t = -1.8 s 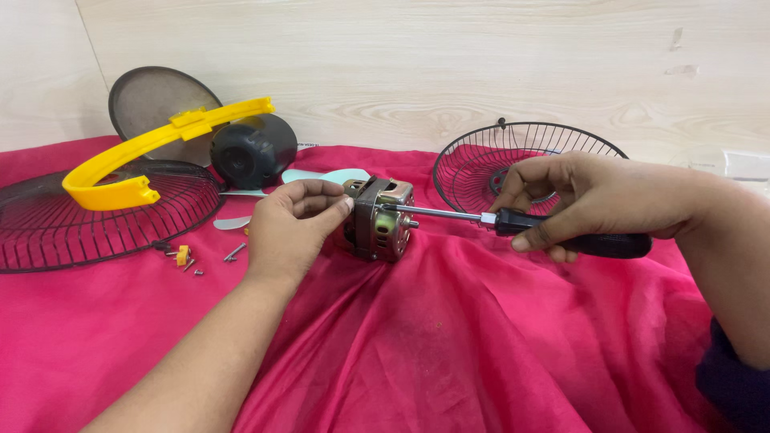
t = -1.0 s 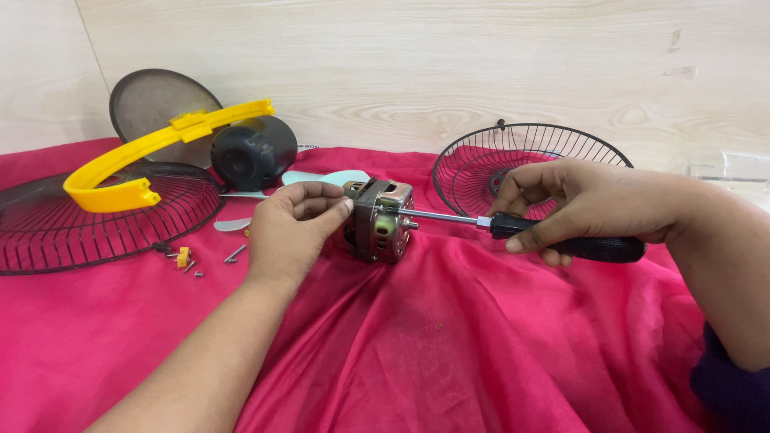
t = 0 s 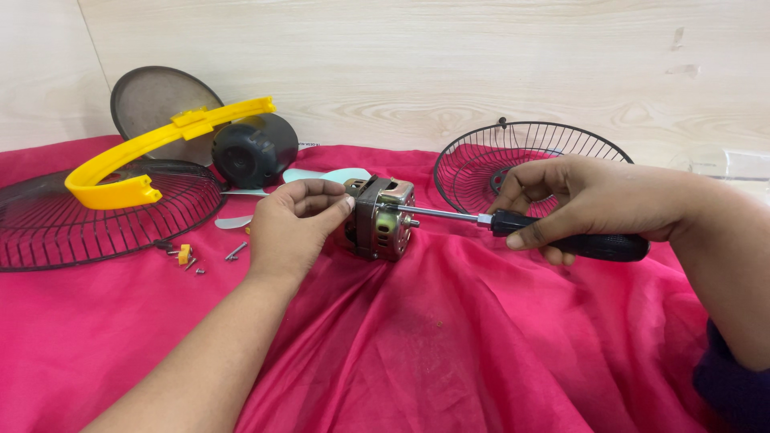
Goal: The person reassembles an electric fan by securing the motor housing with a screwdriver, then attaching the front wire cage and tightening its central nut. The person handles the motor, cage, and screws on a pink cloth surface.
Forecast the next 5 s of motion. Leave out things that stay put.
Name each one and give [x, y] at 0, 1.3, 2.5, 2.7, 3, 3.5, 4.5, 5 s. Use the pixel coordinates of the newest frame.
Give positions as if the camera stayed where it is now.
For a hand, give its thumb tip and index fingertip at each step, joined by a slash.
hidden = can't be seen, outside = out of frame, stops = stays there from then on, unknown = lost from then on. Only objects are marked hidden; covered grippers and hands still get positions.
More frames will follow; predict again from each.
black-handled screwdriver: [514, 225] [490, 230] [481, 244] [481, 246] stops
right hand: [509, 245]/[504, 225] [480, 256]/[495, 227] [455, 233]/[480, 267] [456, 266]/[474, 246] [461, 253]/[486, 260] [462, 279]/[477, 253] [456, 254]/[480, 262] [454, 279]/[474, 258]

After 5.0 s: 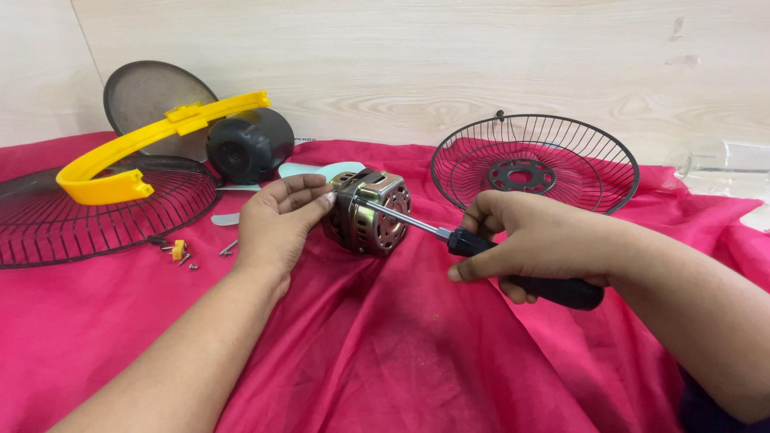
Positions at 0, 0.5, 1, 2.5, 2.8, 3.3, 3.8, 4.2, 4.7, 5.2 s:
black-handled screwdriver: [473, 245] [474, 242] [473, 245] [475, 243] [475, 243] [476, 242] [475, 246] [487, 235] [498, 215] [502, 223]
left hand: [329, 198]/[322, 181] [330, 196]/[326, 182] [328, 198]/[326, 194] [331, 195]/[328, 192] [330, 195]/[328, 190] [331, 195]/[328, 190] [328, 196]/[331, 190] [334, 196]/[335, 189] [342, 198]/[348, 192] [342, 198]/[346, 190]
right hand: [449, 274]/[469, 253] [448, 234]/[464, 261] [449, 265]/[466, 251] [455, 243]/[472, 257] [448, 230]/[462, 256] [451, 224]/[468, 255] [453, 276]/[462, 237] [472, 239]/[470, 240] [499, 241]/[505, 204] [490, 248]/[490, 217]

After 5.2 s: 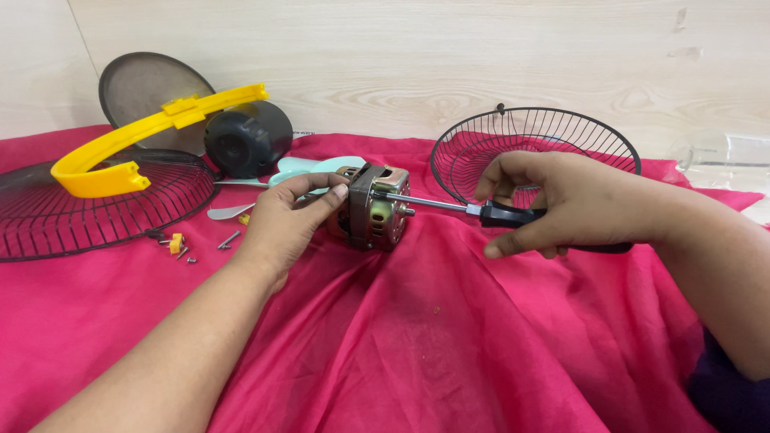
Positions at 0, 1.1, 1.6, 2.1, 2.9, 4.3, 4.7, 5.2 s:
right hand: [490, 241]/[490, 210] [484, 216]/[502, 228] [494, 239]/[503, 209] [490, 246]/[497, 211] [489, 236]/[495, 215] [484, 234]/[496, 210] [481, 240]/[494, 226] [478, 221]/[483, 224]

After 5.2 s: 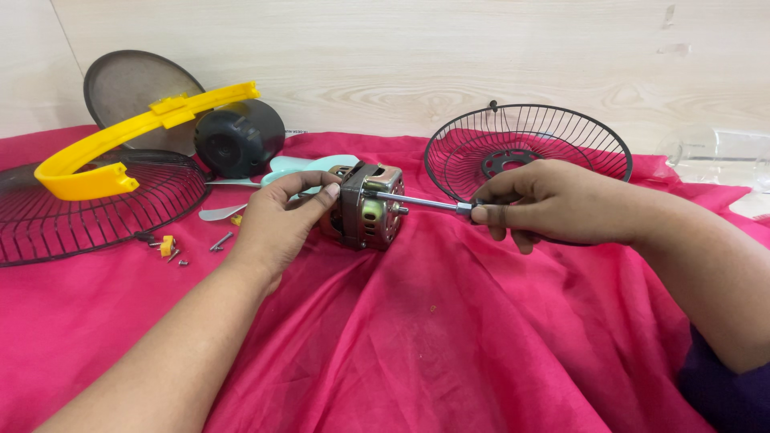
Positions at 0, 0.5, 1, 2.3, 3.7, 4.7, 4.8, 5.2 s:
right hand: [469, 219]/[474, 221] [479, 235]/[484, 213] [479, 243]/[481, 205] [478, 250]/[478, 206] [475, 242]/[476, 215] [477, 236]/[487, 205] [472, 229]/[482, 211] [473, 233]/[463, 207]

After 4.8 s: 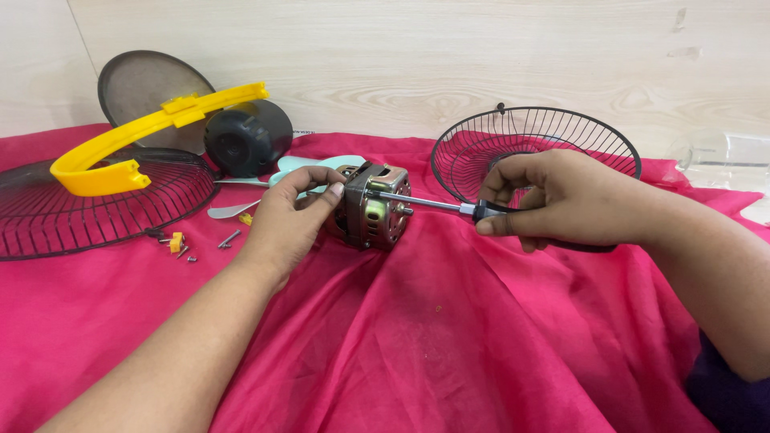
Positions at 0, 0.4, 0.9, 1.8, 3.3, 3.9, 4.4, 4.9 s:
right hand: [480, 231]/[490, 214] [481, 235]/[471, 209] [477, 224]/[478, 219] [477, 224]/[484, 219] [474, 236]/[481, 219] [472, 225]/[481, 220] [480, 253]/[488, 202] [477, 237]/[491, 218]

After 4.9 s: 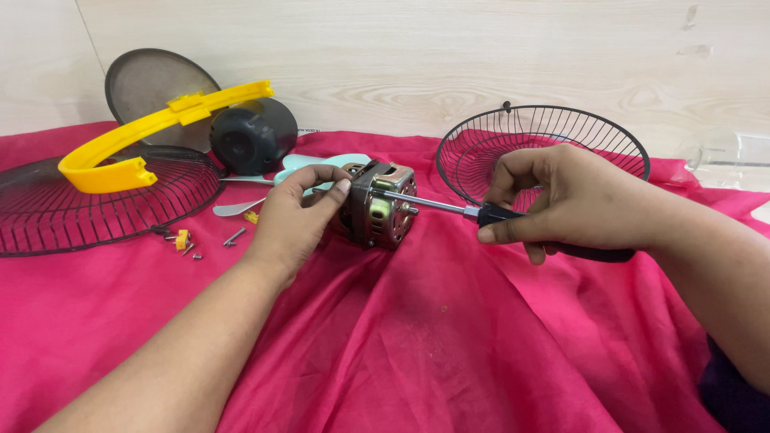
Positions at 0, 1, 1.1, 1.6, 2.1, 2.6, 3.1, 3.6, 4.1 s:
metal fan motor: [375, 204] [377, 202] [377, 201] [376, 200] [373, 201] [377, 196] [379, 206] [365, 173] [354, 168]
black-handled screwdriver: [500, 218] [500, 220] [501, 223] [494, 232] [487, 237] [482, 189] [484, 228] [471, 224] [471, 224]
left hand: [346, 184]/[350, 181] [402, 225]/[346, 180] [402, 225]/[345, 180] [394, 226]/[341, 179] [397, 222]/[341, 178] [403, 227]/[336, 163] [391, 231]/[346, 173] [349, 172]/[353, 170] [298, 140]/[372, 155]
right hand: [483, 238]/[497, 219] [482, 247]/[503, 213] [478, 245]/[502, 220] [471, 227]/[479, 241] [473, 209]/[467, 247] [493, 202]/[476, 176] [481, 247]/[465, 225] [448, 224]/[433, 188] [408, 179]/[369, 190]

